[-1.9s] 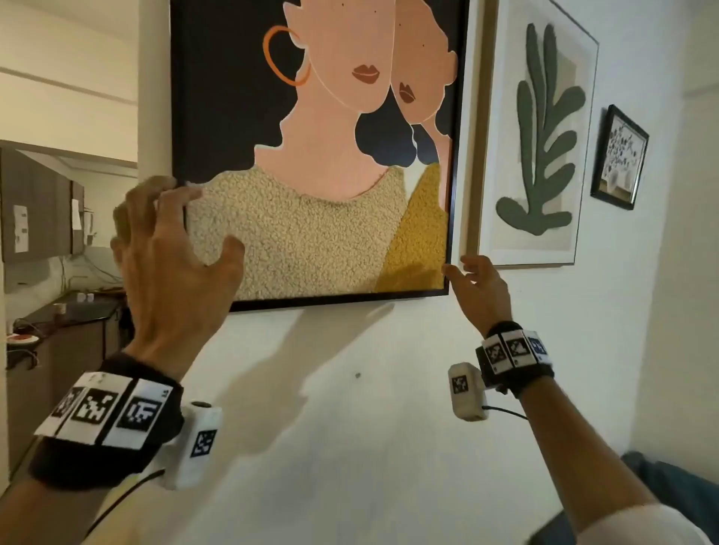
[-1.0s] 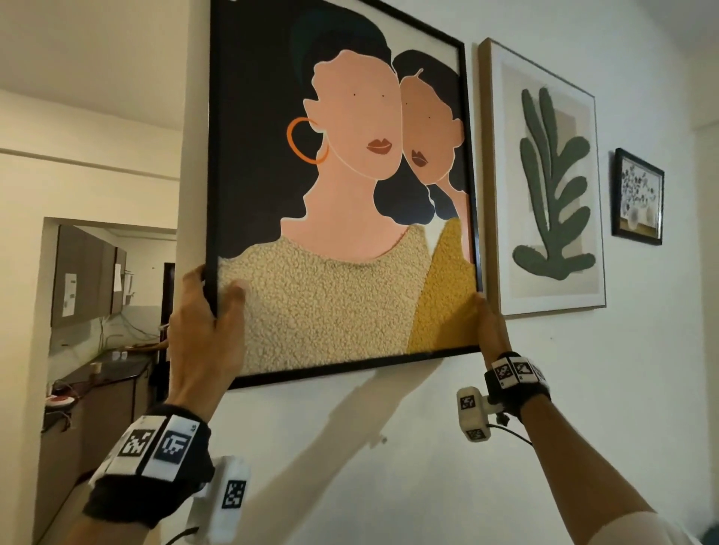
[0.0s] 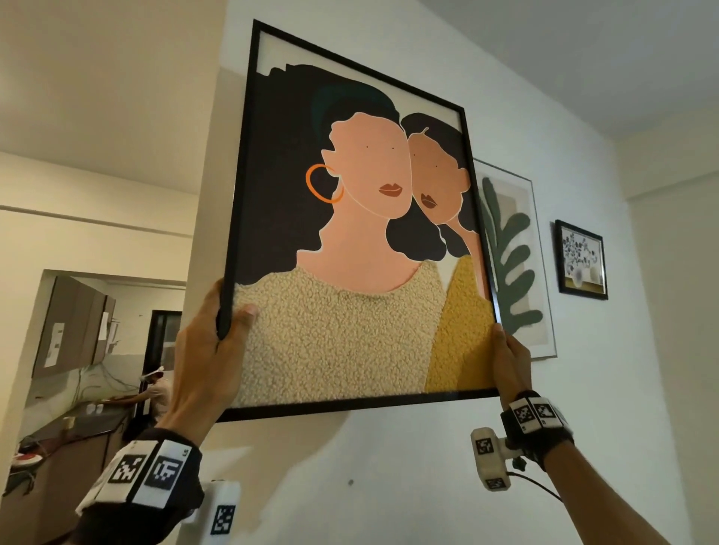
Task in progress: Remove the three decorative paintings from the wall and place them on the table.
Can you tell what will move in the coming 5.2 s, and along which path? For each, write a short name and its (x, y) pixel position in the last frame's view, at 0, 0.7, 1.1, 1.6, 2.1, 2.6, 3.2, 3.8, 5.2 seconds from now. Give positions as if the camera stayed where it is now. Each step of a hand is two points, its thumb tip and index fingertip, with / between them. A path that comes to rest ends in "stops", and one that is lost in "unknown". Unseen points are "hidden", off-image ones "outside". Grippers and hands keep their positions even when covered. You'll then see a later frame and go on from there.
black-framed painting of two women: (367, 225) (643, 259) outside hidden hidden hidden hidden hidden hidden
left hand: (250, 304)/(239, 274) (505, 380)/(485, 354) outside outside unknown
right hand: (499, 325)/(481, 341) outside unknown

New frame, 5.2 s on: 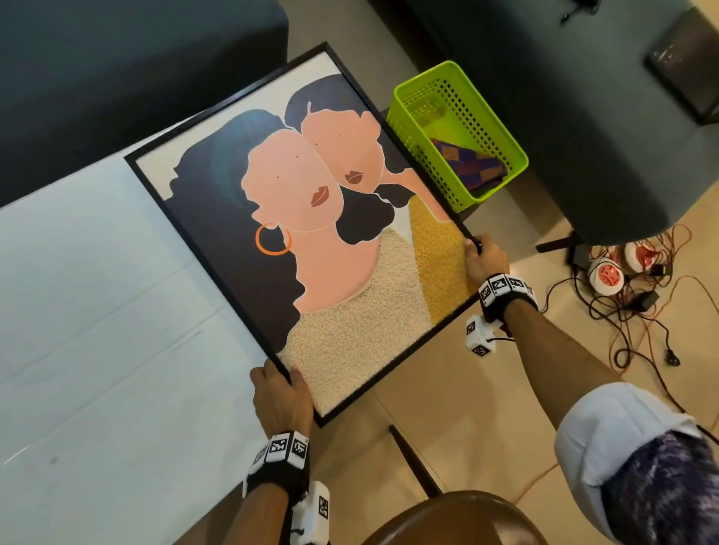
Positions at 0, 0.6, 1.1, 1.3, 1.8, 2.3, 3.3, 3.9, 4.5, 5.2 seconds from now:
black-framed painting of two women: (318, 228) (295, 221) stops
left hand: (292, 371)/(281, 373) (254, 357)/(221, 344) unknown
right hand: (469, 241)/(472, 243) (429, 249)/(435, 240) unknown

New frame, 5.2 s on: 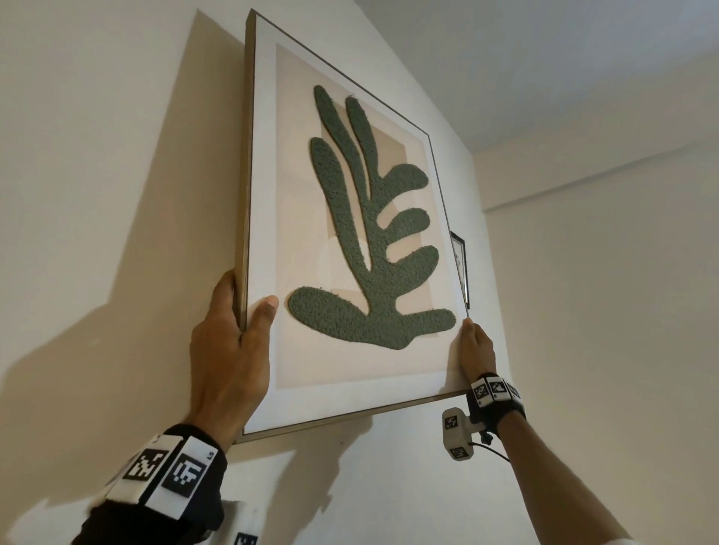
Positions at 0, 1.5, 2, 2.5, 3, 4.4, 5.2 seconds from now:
green leaf painting: (365, 225) outside hidden hidden hidden hidden hidden
left hand: (266, 296)/(259, 277) outside unknown

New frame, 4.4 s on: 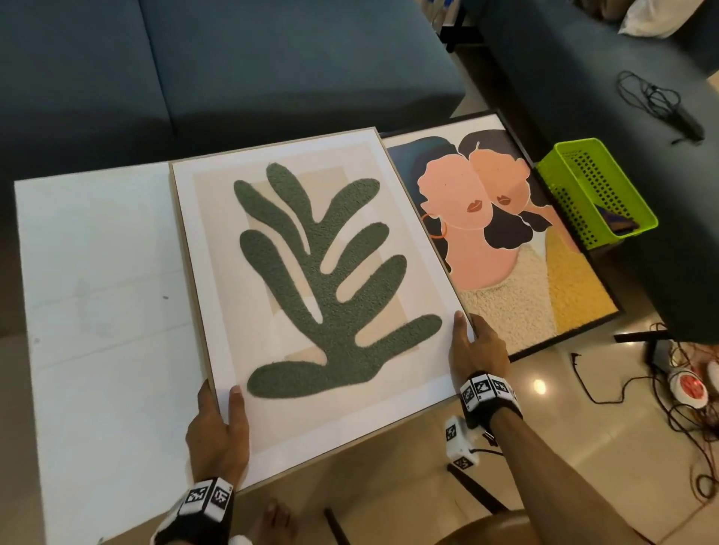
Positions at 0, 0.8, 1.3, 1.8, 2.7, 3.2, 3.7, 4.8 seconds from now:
green leaf painting: (320, 283) (322, 283) (318, 282) (349, 288) stops
left hand: (232, 390)/(216, 374) (243, 395)/(225, 403) (237, 394)/(212, 390) outside unknown
right hand: (463, 314)/(465, 315) (457, 317)/(460, 320) (448, 318)/(447, 314) (114, 257)/(90, 260) unknown

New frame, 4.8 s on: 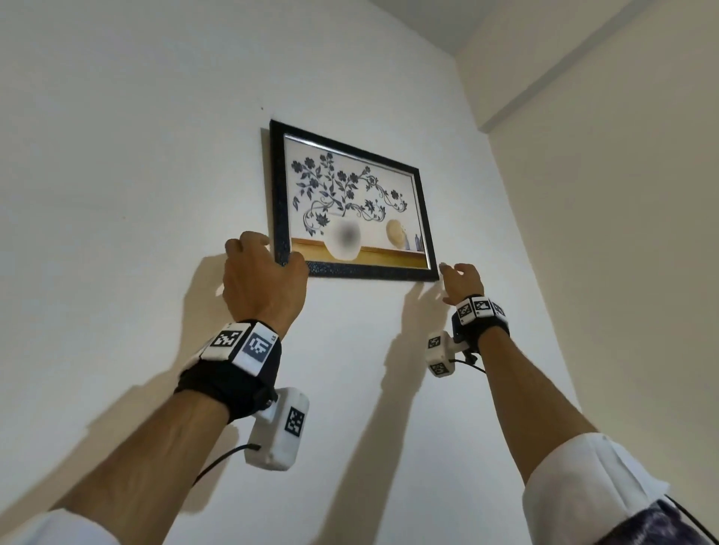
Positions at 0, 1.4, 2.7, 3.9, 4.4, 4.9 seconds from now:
small black-framed flower vase painting: (353, 206) (357, 200) (381, 287) hidden hidden hidden
left hand: (292, 250)/(268, 239) (294, 243)/(300, 226) (310, 358)/(311, 323) unknown
right hand: (440, 263)/(451, 266) (438, 256)/(437, 244) (565, 342)/(558, 322) unknown

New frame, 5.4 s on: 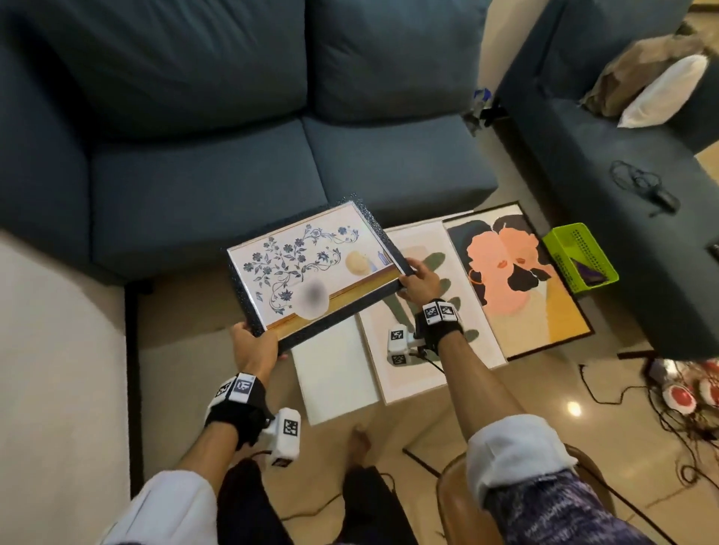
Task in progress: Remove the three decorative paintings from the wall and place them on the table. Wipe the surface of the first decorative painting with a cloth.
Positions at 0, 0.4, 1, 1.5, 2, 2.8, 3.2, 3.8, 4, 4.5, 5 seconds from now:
small black-framed flower vase painting: (318, 272) (313, 299) (304, 319) (313, 332) (318, 337) (324, 326) stops
left hand: (273, 337)/(256, 324) (307, 365)/(287, 364) (336, 367)/(322, 376) (360, 363)/(348, 373) (362, 367)/(347, 379) (400, 349)/(401, 349) (428, 337)/(432, 333) (505, 313)/(509, 312) (517, 327)/(520, 327) (519, 364)/(520, 362) (483, 369)/(483, 367)
right hand: (403, 280)/(405, 261) (390, 279)/(392, 266) (346, 268)/(341, 261) (335, 278)/(326, 277) (342, 285)/(335, 283) (396, 304)/(389, 300) (441, 314)/(435, 311) (514, 293)/(509, 291) (527, 304)/(523, 304) (541, 335)/(538, 336) (501, 341)/(497, 337)

